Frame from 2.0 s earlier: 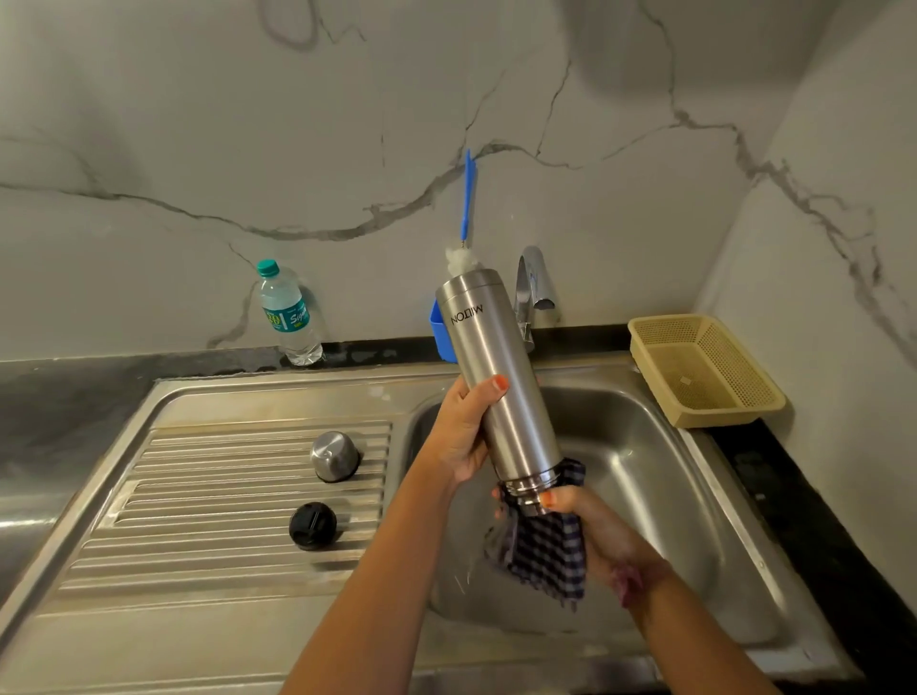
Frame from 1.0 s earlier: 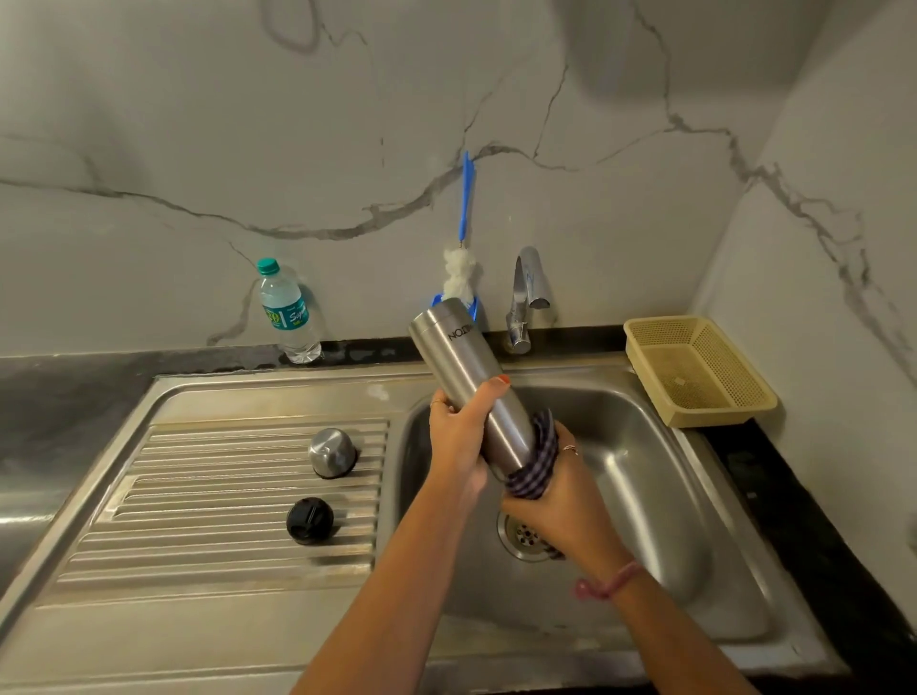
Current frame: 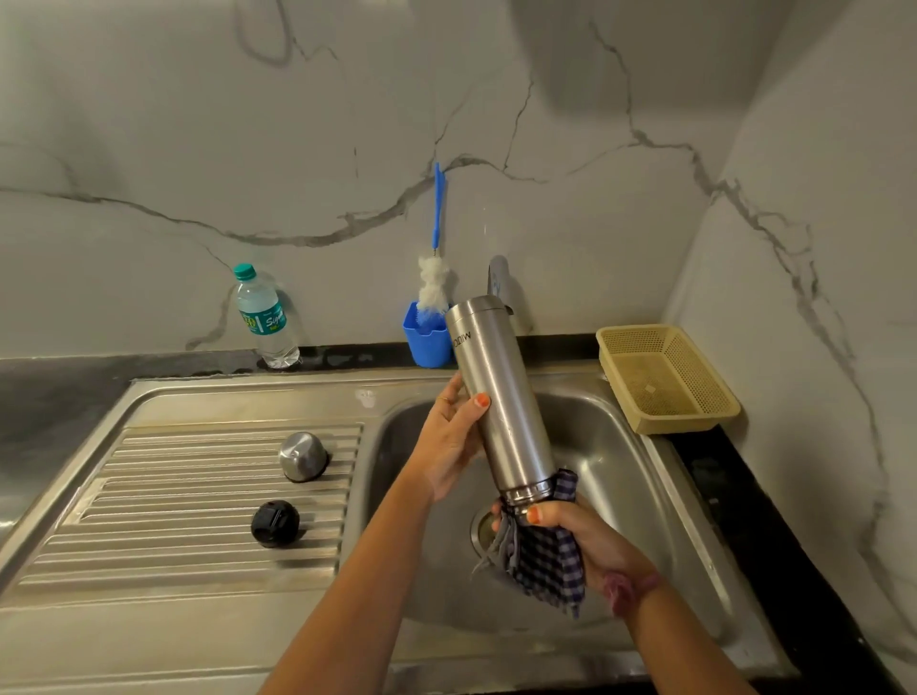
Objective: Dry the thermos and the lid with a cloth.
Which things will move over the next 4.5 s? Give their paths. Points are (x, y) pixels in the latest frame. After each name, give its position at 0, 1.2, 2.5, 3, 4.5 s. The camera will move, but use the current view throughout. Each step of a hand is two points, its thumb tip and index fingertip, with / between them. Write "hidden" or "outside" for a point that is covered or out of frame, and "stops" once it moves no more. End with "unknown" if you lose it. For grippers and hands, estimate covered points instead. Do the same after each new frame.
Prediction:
steel thermos: (502, 401) (476, 435) (213, 401) (168, 434) (172, 440)
checkered cloth: (546, 556) (560, 552) (386, 488) (379, 487) (390, 508)
left hand: (498, 396)/(482, 376) (467, 452)/(500, 408) (230, 445)/(176, 396) (207, 453)/(159, 430) (298, 534)/(242, 507)
right hand: (519, 519)/(493, 501) (532, 532)/(506, 511) (387, 462)/(380, 455) (382, 460)/(382, 451) (394, 482)/(395, 478)

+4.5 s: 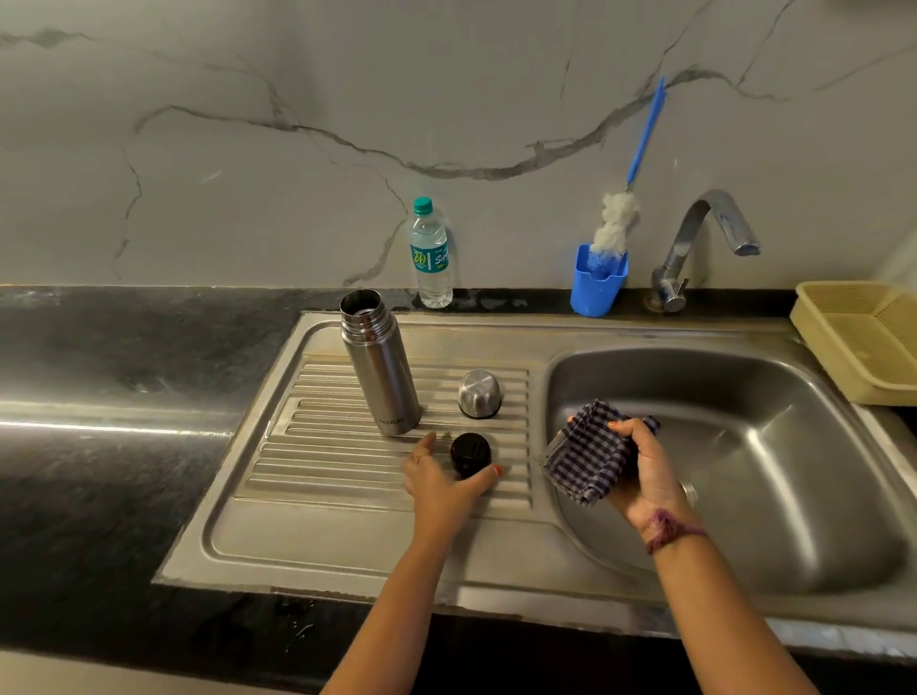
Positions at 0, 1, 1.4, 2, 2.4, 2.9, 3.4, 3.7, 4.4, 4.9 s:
checkered cloth: (590, 451) (647, 468) (717, 459) (779, 407) (807, 402) (792, 402) (814, 390) (793, 386) (790, 404) (776, 407)
black thermos stopper: (470, 454) (542, 434) (627, 423) (729, 401) (751, 401) (744, 390) (761, 378) (750, 379) (740, 387) (721, 384)
left hand: (498, 465)/(432, 435) (572, 456)/(543, 413) (638, 418)/(633, 421) (751, 414)/(720, 393) (768, 413)/(739, 386) (764, 395)/(740, 375) (758, 383)/(753, 367) (743, 372)/(743, 358) (752, 383)/(734, 366) (706, 386)/(702, 371)
right hand: (606, 425)/(587, 423) (673, 442)/(644, 434) (753, 427)/(712, 422) (763, 417)/(752, 359) (795, 417)/(772, 351) (786, 416)/(775, 343) (796, 419)/(797, 344) (780, 408)/(783, 334) (767, 420)/(781, 344) (752, 427)/(762, 350)

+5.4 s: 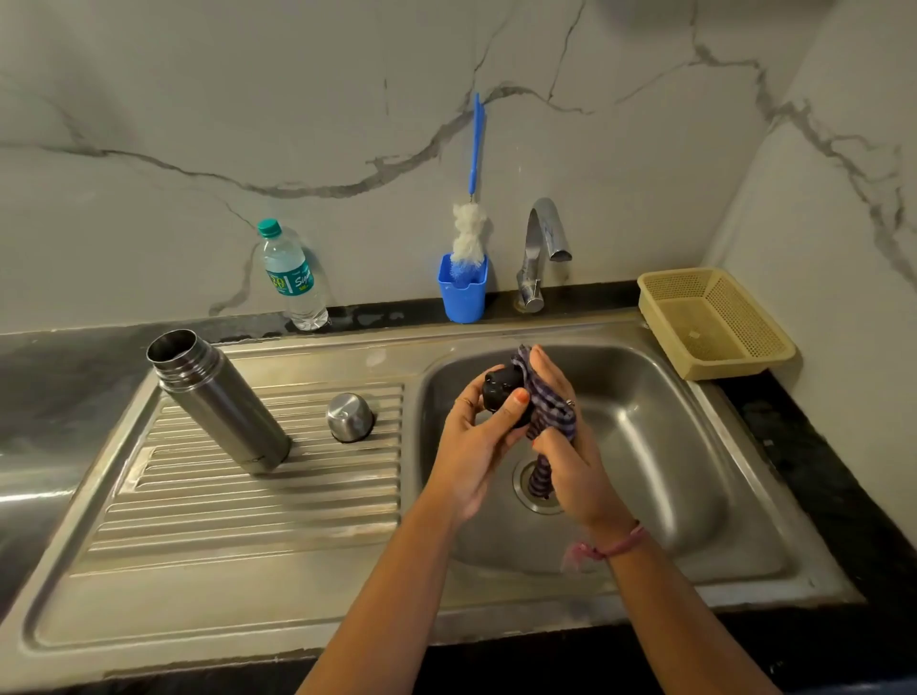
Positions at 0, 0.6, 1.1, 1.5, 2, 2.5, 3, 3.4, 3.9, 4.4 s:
checkered cloth: (547, 413) (543, 403) (554, 398) (541, 439) (550, 414) (550, 398) (551, 374) (557, 372) (561, 391) (560, 380)
black thermos stopper: (504, 393) (504, 399) (519, 408) (497, 396) (514, 404) (513, 391) (519, 390) stops
left hand: (524, 400)/(517, 376) (489, 399)/(506, 391) (500, 405)/(522, 393) (486, 389)/(498, 383) (508, 399)/(518, 393) (516, 395)/(524, 384) (534, 405)/(524, 361) (538, 399)/(512, 363) (517, 387)/(525, 361) (548, 409)/(511, 370)
right hand: (534, 432)/(525, 363) (521, 430)/(521, 365) (535, 416)/(514, 364) (536, 465)/(524, 386) (534, 430)/(520, 367) (533, 418)/(521, 360) (539, 398)/(523, 348) (545, 391)/(521, 343) (538, 403)/(544, 345) (549, 387)/(534, 360)

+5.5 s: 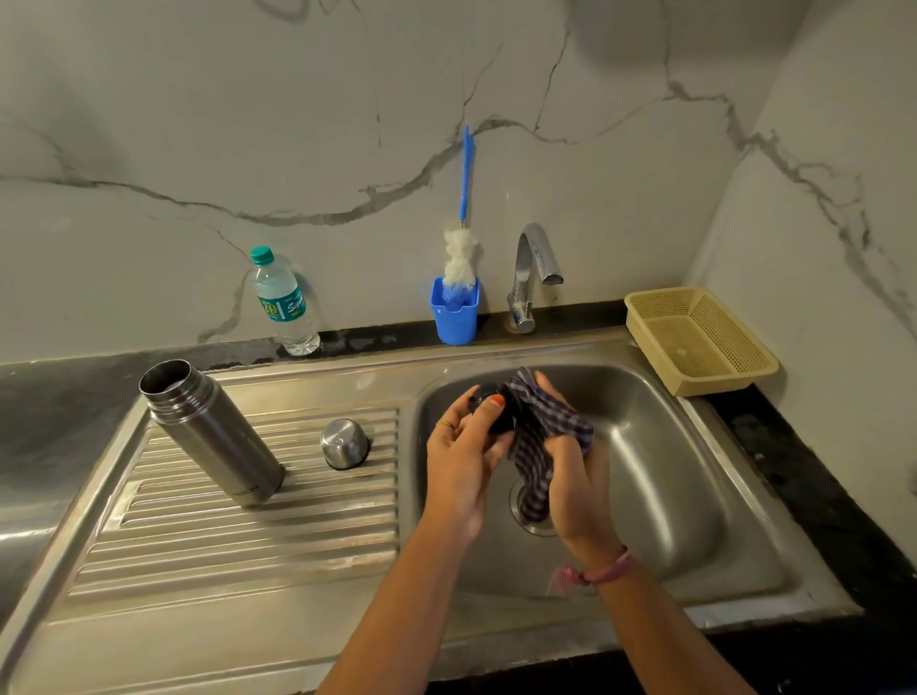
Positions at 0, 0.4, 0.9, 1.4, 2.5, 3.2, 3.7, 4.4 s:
checkered cloth: (542, 433) (523, 441) (522, 440) (532, 444) (541, 437) (562, 423) (554, 431) (549, 421)
black thermos stopper: (493, 410) (485, 410) (491, 408) (500, 410) (508, 424) (537, 424) (530, 418) (521, 408)
left hand: (499, 407)/(498, 396) (496, 405)/(492, 397) (505, 413)/(507, 405) (523, 424)/(513, 392) (535, 441)/(531, 414) (556, 434)/(542, 406) (522, 420)/(536, 416) (516, 413)/(528, 411)
right hand: (547, 433)/(525, 395) (518, 449)/(505, 387) (509, 458)/(504, 393) (523, 455)/(510, 388) (529, 442)/(502, 403) (554, 402)/(530, 386) (546, 412)/(526, 385) (543, 407)/(536, 363)

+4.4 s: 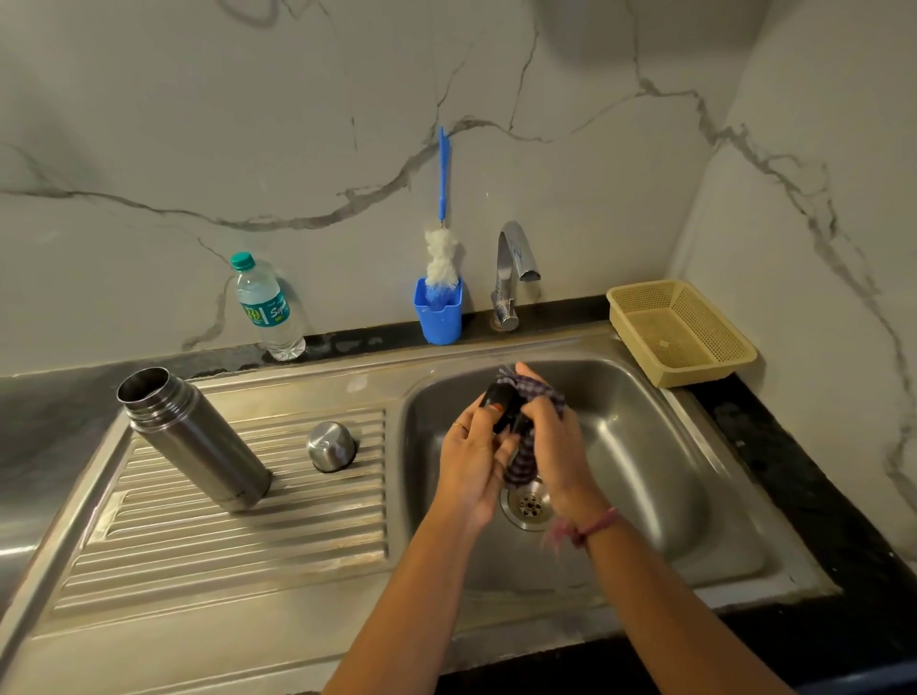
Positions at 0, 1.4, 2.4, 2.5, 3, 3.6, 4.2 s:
checkered cloth: (529, 416) (466, 480) (458, 501) (458, 500) (470, 501) (487, 494) (560, 477)
black thermos stopper: (502, 404) (424, 450) (318, 514) stops
steel cup lid: (331, 446) (331, 446) (331, 446) (331, 446) (331, 446) (343, 436) (479, 416)
left hand: (497, 409)/(509, 406) (422, 441)/(428, 432) (350, 528)/(307, 504) (353, 530)/(302, 495) (339, 445)/(304, 423) (356, 450)/(335, 416) (484, 442)/(455, 391)
right hand: (522, 401)/(514, 359) (464, 475)/(457, 424) (470, 482)/(463, 444) (470, 483)/(466, 446) (480, 482)/(477, 447) (501, 479)/(494, 445) (578, 460)/(565, 429)

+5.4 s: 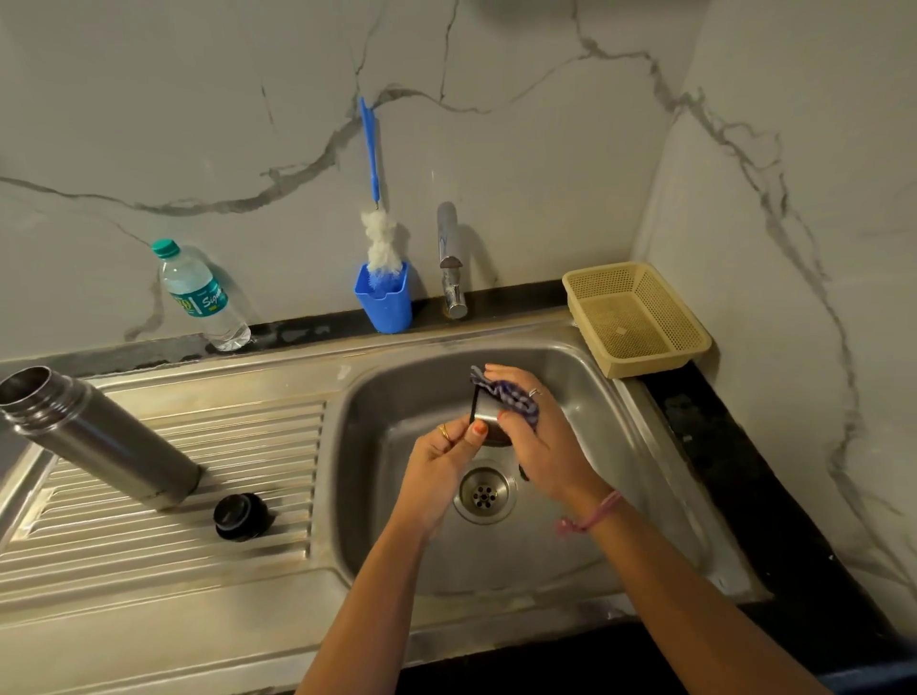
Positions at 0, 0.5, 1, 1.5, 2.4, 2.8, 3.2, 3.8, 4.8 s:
checkered cloth: (512, 398) (503, 390) (477, 375) (474, 374) (466, 430) (438, 437) (408, 382) (457, 452) (446, 445)
steel cup lid: (489, 408) (480, 394) hidden hidden (444, 416) (413, 422) (404, 416) (423, 426) (410, 421)
left hand: (478, 426)/(503, 426) (473, 411)/(494, 408) (474, 397)/(497, 399) (473, 403)/(496, 398) (453, 444)/(465, 410) (423, 421)/(435, 404) (413, 417)/(428, 421) (408, 432)/(428, 430) (414, 412)/(426, 413)
right hand: (502, 410)/(485, 371) (487, 402)/(476, 361) (465, 375)/(454, 358) (479, 371)/(468, 340) (446, 354)/(446, 391) (417, 362)/(412, 390) (420, 352)/(410, 363) (424, 365)/(421, 388) (436, 359)/(420, 388)

